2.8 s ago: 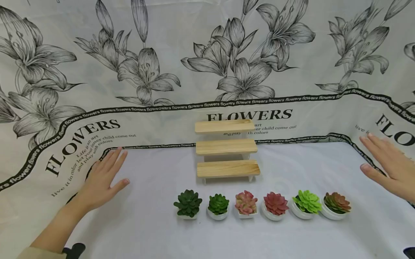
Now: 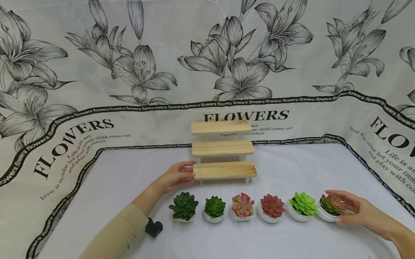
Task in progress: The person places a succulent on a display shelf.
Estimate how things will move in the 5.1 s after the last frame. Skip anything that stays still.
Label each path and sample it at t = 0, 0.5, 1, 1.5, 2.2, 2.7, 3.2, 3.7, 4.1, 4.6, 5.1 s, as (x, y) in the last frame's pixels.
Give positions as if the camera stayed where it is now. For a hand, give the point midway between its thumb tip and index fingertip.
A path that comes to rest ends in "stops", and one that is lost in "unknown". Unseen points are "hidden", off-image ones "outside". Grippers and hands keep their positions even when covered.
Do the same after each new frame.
brown-green succulent in round white pot: (331, 207) (331, 207) (330, 205) (334, 193) (332, 175) (321, 161) (313, 148) (300, 138) (292, 134) (274, 131) (257, 126)
right hand: (335, 201) (332, 204) (332, 201) (337, 190) (337, 172) (328, 160) (318, 149) (307, 138) (299, 133) (280, 129) (264, 124)

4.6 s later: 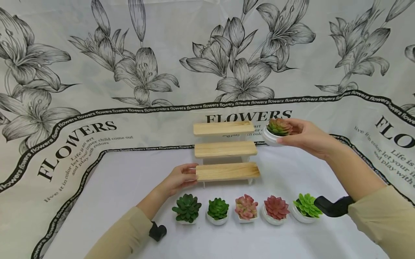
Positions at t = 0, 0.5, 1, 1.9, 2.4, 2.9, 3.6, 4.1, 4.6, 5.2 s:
brown-green succulent in round white pot: (277, 132) (259, 127) (242, 122) (214, 121) (210, 121) stops
right hand: (283, 129) (266, 124) (248, 120) (218, 120) (216, 121) (229, 123) (261, 123) (284, 135) (309, 153) (319, 179)

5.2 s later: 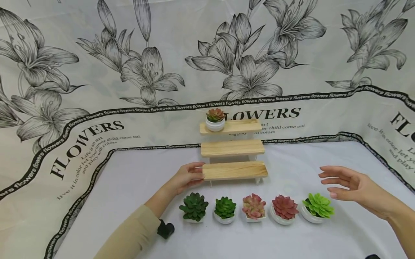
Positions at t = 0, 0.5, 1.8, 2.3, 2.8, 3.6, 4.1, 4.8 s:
lime green succulent in round white pot: (316, 208) (316, 208) (316, 209) (317, 205) (318, 179) (304, 138) (274, 125) (251, 118)
right hand: (330, 179) (328, 189) (320, 206) (318, 203) (322, 176) (307, 138) (278, 125) (256, 117)

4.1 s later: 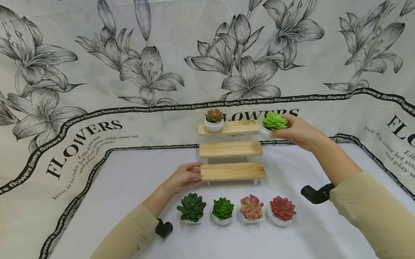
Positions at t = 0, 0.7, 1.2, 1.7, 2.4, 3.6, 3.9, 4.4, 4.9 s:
lime green succulent in round white pot: (272, 126) (249, 119) (246, 117) stops
right hand: (277, 126) (254, 118) (253, 116) (261, 117) (281, 133) (297, 200) (294, 207) (287, 209) (287, 209)

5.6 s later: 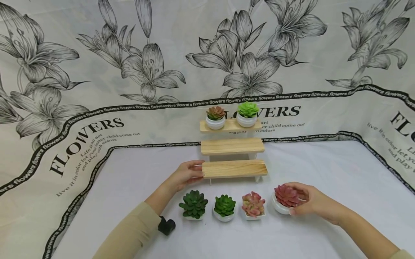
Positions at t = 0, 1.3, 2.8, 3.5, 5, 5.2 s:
dark red succulent in round white pot: (285, 199) (252, 150) (219, 139) stops
right hand: (290, 198) (257, 149) (226, 140) (233, 142) (265, 180) (267, 188)

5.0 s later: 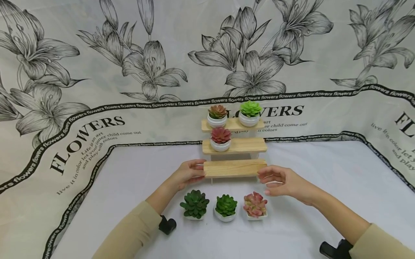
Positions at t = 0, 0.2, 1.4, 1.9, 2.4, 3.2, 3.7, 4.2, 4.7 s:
pink succulent in square white pot: (255, 206) (255, 206) (256, 206) (256, 206) (261, 196) (265, 149) (254, 137) (250, 136) (250, 136)
right hand: (267, 181) (269, 188) (263, 206) (263, 206) (269, 195) (275, 149) (264, 137) stops

